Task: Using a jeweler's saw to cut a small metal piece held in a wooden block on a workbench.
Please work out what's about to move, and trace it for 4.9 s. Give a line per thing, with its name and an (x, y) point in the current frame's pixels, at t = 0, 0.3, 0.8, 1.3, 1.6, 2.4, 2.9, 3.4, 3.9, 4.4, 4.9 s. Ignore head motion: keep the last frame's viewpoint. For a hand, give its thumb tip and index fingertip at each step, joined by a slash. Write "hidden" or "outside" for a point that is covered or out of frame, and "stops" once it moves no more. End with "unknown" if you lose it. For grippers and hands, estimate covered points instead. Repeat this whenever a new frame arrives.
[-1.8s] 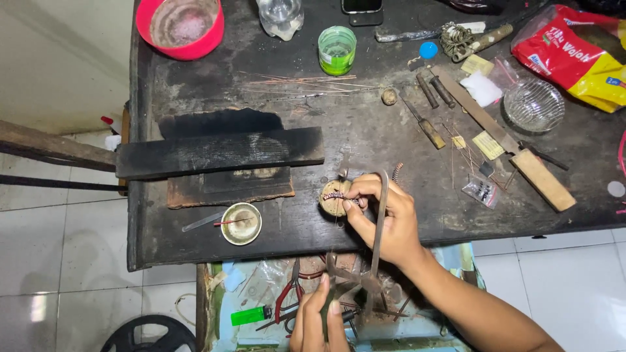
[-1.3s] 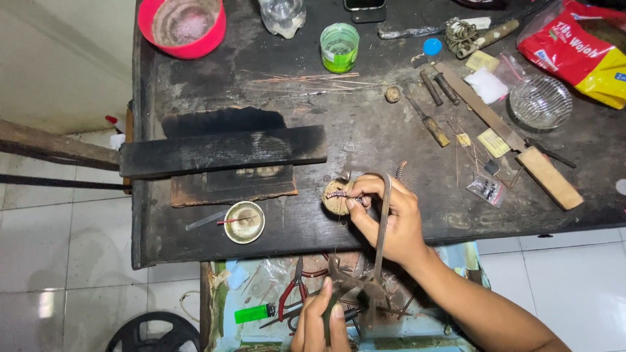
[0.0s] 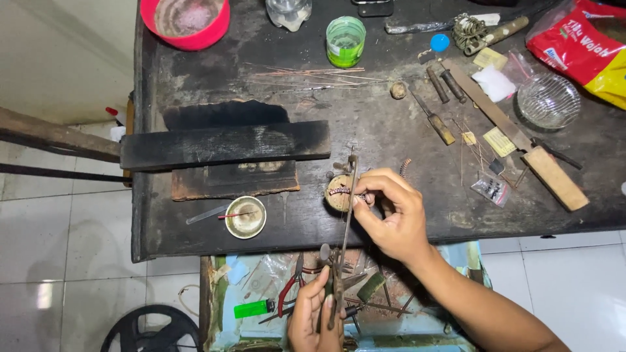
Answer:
jeweler's saw with green handle: (345, 240) (327, 245) (301, 238) (296, 237) (297, 238) (299, 229) (299, 232) (299, 237) (299, 235) (298, 240) (297, 240)
left hand: (329, 295)/(327, 269) (334, 295)/(340, 288) (328, 294)/(333, 272) (327, 295)/(335, 275) (328, 298)/(339, 279) (329, 285)/(343, 270) (329, 291)/(345, 277) (328, 296)/(341, 281) stops

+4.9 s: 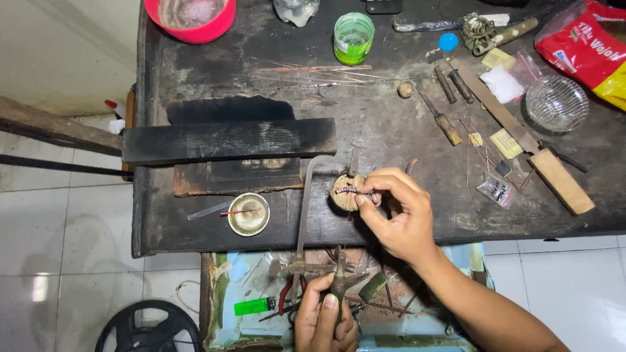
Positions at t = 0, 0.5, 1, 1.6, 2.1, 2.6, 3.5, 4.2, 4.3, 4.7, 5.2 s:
jeweler's saw with green handle: (301, 238) (301, 237) (268, 255) (285, 256) (294, 245) (296, 245) (334, 244) (389, 230) (388, 230) (386, 229) (383, 230)
small curved beaded metal piece: (353, 191) (353, 190) (354, 191) (384, 202) (398, 214) (387, 194) (369, 186) (358, 194) stops
left hand: (333, 296)/(342, 280) (333, 296)/(340, 278) (313, 305)/(315, 286) (317, 294)/(317, 278) (323, 286)/(319, 269) (327, 287)/(323, 267) (337, 298)/(319, 274) (345, 278)/(341, 251) stops
right hand: (360, 194)/(363, 193) (360, 194)/(364, 193) (360, 194)/(364, 193) (393, 212)/(407, 208) (406, 222)/(425, 229) (397, 204)/(408, 199) (377, 192)/(379, 182) (365, 202)/(365, 195) stops

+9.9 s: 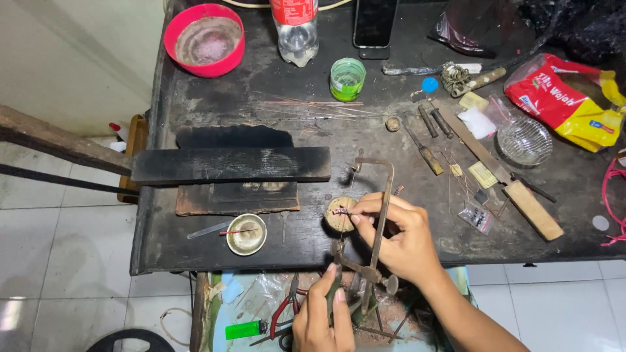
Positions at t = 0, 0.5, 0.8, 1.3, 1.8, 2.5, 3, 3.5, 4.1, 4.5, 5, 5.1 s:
jeweler's saw with green handle: (377, 243) (374, 262) (379, 256) (380, 252) (382, 250) (380, 257) (380, 262) (380, 269) (384, 252) (383, 255) (380, 268) (382, 270)
left hand: (337, 290)/(335, 268) (332, 312)/(328, 292) (331, 303)/(334, 280) (332, 297)/(334, 276) (336, 295)/(334, 274) (333, 302)/(335, 282) (333, 308)/(337, 286) (329, 322)/(333, 296) (333, 295)/(335, 299) (333, 300)/(336, 311) (332, 318)/(334, 294) (333, 319)/(335, 297)

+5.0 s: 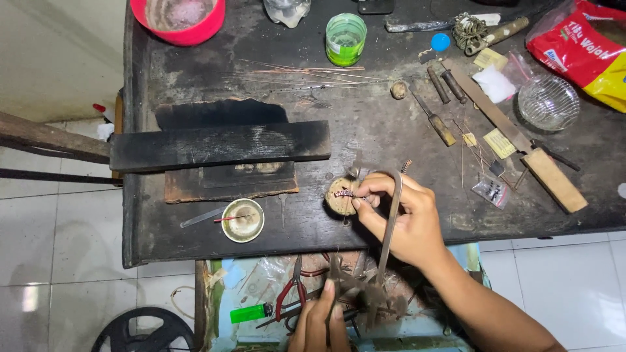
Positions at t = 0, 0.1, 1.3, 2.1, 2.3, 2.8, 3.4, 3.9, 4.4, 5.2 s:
jeweler's saw with green handle: (384, 254) (386, 256) (386, 257) (348, 243) (319, 247) (299, 231) (299, 232) (298, 236) (302, 231) (299, 237)
left hand: (334, 309)/(335, 283) (335, 309)/(337, 286) (337, 311)/(335, 289) (335, 313)/(328, 277) (334, 302)/(333, 278) (333, 295)/(336, 269) (331, 297)/(338, 276) (331, 303)/(336, 282) (331, 296)/(340, 275) (330, 302)/(335, 282)

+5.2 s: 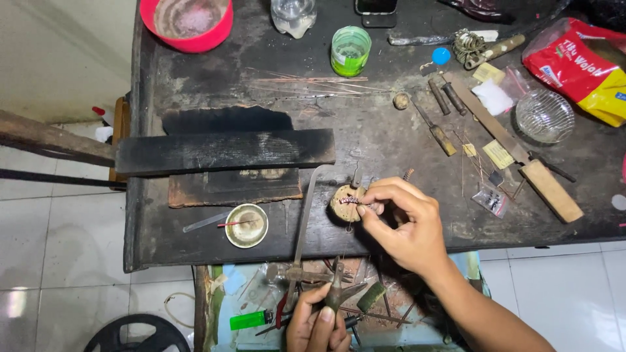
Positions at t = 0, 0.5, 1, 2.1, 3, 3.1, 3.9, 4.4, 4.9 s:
jeweler's saw with green handle: (299, 243) (298, 248) (299, 249) (289, 270) (241, 171) (239, 172) (210, 194) (204, 197) (205, 195)
small curved beaded metal piece: (356, 201) (355, 200) (356, 201) (357, 201) (382, 254) (378, 253) (368, 260) (363, 261) (362, 259)
left hand: (330, 309)/(335, 288) (328, 310)/(334, 291) (328, 310)/(332, 290) (319, 329)/(314, 304) (353, 261)/(331, 226) (352, 261)/(329, 227) (341, 264)/(313, 231) stops
right hand: (363, 207)/(364, 204) (364, 206)/(364, 204) (363, 207)/(364, 204) (361, 205)/(362, 203) (395, 256)/(408, 245) (389, 256)/(403, 246) (377, 270)/(393, 254) (376, 269)/(394, 259) (373, 265)/(393, 259)

